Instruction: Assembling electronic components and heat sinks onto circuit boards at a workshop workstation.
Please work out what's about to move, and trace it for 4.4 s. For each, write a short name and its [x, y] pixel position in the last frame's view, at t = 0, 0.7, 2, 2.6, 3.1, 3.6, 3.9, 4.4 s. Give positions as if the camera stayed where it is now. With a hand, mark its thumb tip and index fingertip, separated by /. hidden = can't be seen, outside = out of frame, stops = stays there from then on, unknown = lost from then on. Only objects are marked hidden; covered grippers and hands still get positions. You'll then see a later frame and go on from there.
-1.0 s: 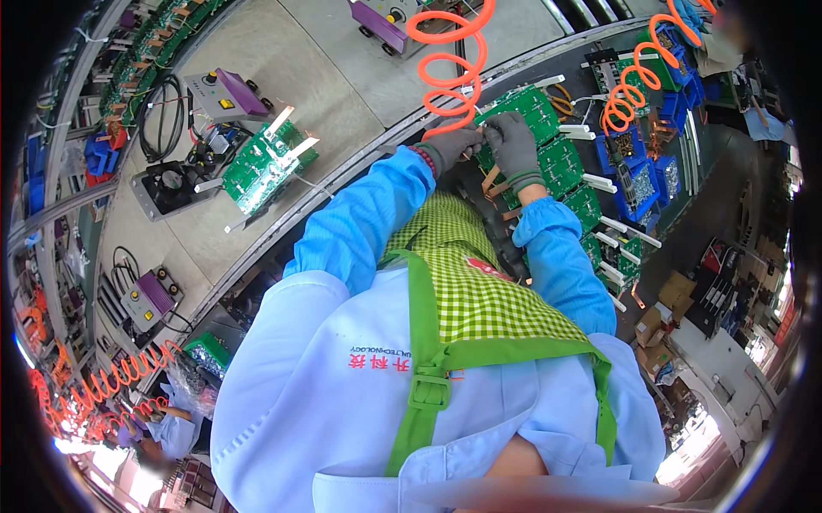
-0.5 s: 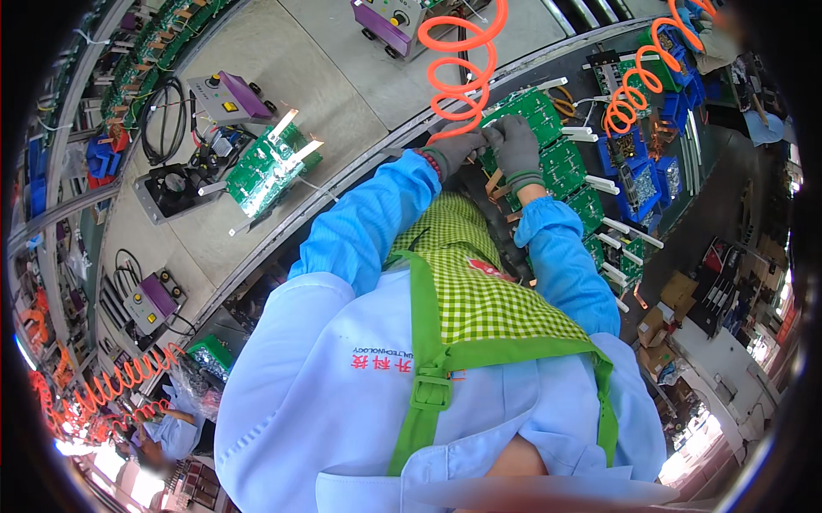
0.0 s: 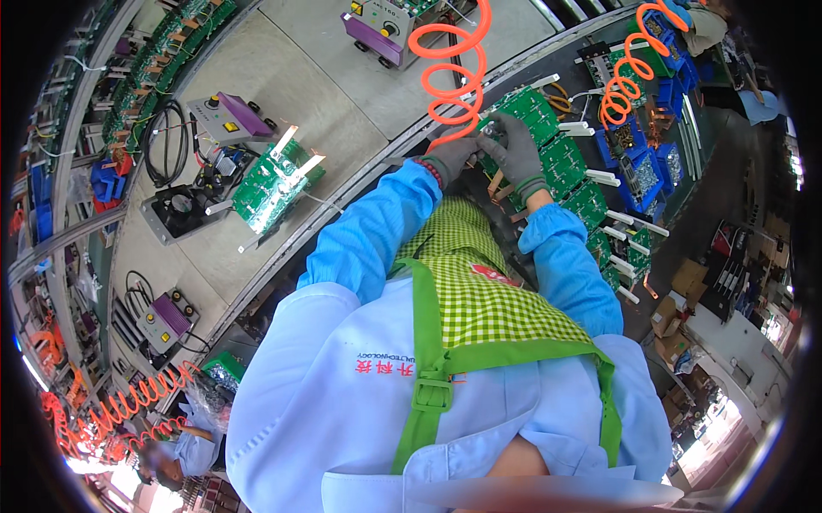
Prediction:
small metal wrench: hidden hidden hidden [576, 117] [582, 146] [643, 151] [532, 198] [461, 214]
grey conveyor pallet with purple test fixture: [405, 59] [405, 59] outside outside stops
left hand: [482, 142]/[485, 146] [481, 140]/[483, 142] [446, 87]/[433, 60] [460, 125]/[465, 119] [453, 142]/[452, 144] [356, 90]/[363, 87] [534, 191]/[546, 174] [461, 227]/[465, 221]
right hand: [486, 138]/[497, 126] [487, 141]/[495, 131] [564, 151]/[565, 135] [572, 146]/[577, 138] [592, 148]/[594, 148] [653, 187]/[647, 181] [550, 237]/[552, 220] [619, 183]/[630, 156]

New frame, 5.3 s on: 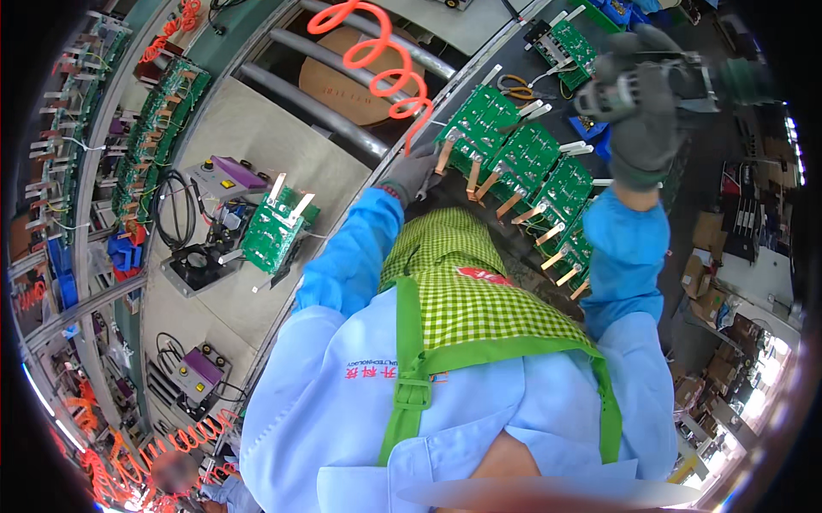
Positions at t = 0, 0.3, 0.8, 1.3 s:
small metal wrench: [421, 191] [435, 185] [438, 175] [439, 169]
pneumatic screwdriver with orange coiled hose: [646, 87] [581, 75] [549, 69] [531, 74]
left hand: [438, 159]/[444, 149] [449, 158]/[458, 148] [448, 144]/[457, 151] [450, 144]/[453, 159]
right hand: [658, 77]/[653, 43] [568, 63]/[565, 28] [543, 63]/[548, 31] [522, 73]/[522, 38]

